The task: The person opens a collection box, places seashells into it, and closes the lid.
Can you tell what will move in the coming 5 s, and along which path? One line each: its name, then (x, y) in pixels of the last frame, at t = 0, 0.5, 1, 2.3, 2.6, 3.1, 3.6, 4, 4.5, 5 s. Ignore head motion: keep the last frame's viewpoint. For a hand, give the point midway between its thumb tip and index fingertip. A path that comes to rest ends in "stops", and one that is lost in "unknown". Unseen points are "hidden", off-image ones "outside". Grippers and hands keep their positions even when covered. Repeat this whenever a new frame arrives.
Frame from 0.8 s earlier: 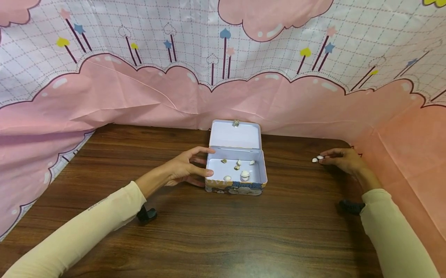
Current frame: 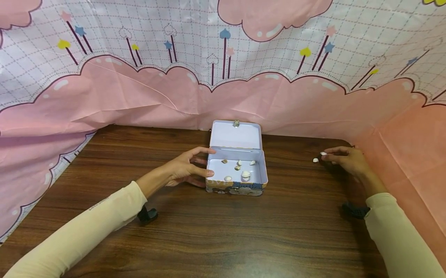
small white seashell: (323, 154) (320, 150) (305, 148) (266, 150) (262, 150) (253, 151) (242, 153) (237, 154) (237, 172) (237, 172)
right hand: (323, 153) (321, 150) (307, 148) (268, 151) (264, 151) (255, 152) (244, 155) (239, 156) (238, 155) (249, 154)

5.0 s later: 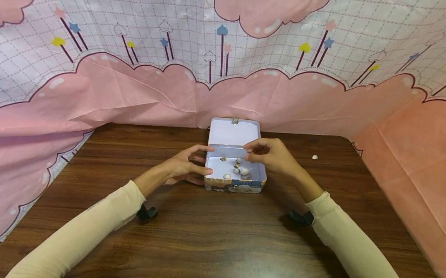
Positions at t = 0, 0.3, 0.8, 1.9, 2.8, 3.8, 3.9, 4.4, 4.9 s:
small white seashell: (315, 157) (315, 157) hidden hidden (315, 158) (309, 155) (307, 154) (294, 151) (276, 151)
right hand: (247, 153) (255, 150) (270, 149) (311, 153) (316, 157) (309, 154) (307, 154) (294, 150) (276, 152)

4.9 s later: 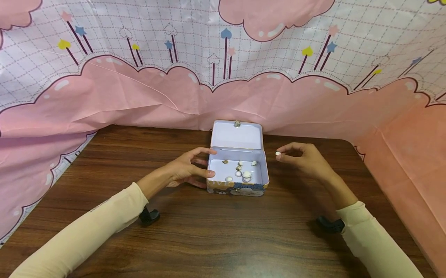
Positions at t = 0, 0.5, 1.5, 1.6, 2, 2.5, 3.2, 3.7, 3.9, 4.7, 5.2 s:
small white seashell: (278, 154) (263, 154) (237, 159) (237, 159) (238, 177) stops
left hand: (218, 162) (218, 162) (218, 162) (218, 162) (218, 162) (212, 143) (203, 122) (206, 121) (207, 121) (212, 119) (212, 120)
right hand: (278, 154) (263, 155) (238, 161) (238, 161) (241, 159) (261, 140) (271, 125) (271, 124) (271, 124) (270, 120) (274, 120)

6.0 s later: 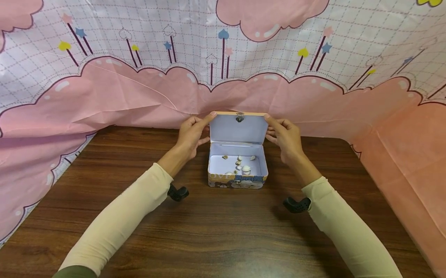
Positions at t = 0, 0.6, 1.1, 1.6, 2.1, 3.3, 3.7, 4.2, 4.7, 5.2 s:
left hand: (213, 120) (216, 126) (218, 136) (218, 145) (218, 148) (217, 150) (218, 155) (217, 158) (217, 160) (224, 156)
right hand: (270, 120) (270, 127) (270, 137) (270, 147) (270, 151) (245, 172) (244, 175) (243, 180) (242, 183) (243, 187)

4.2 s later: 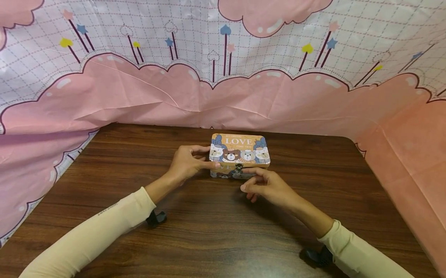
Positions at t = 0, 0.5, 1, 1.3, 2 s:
left hand: (219, 156) (219, 158) (226, 154) (227, 157) (228, 158)

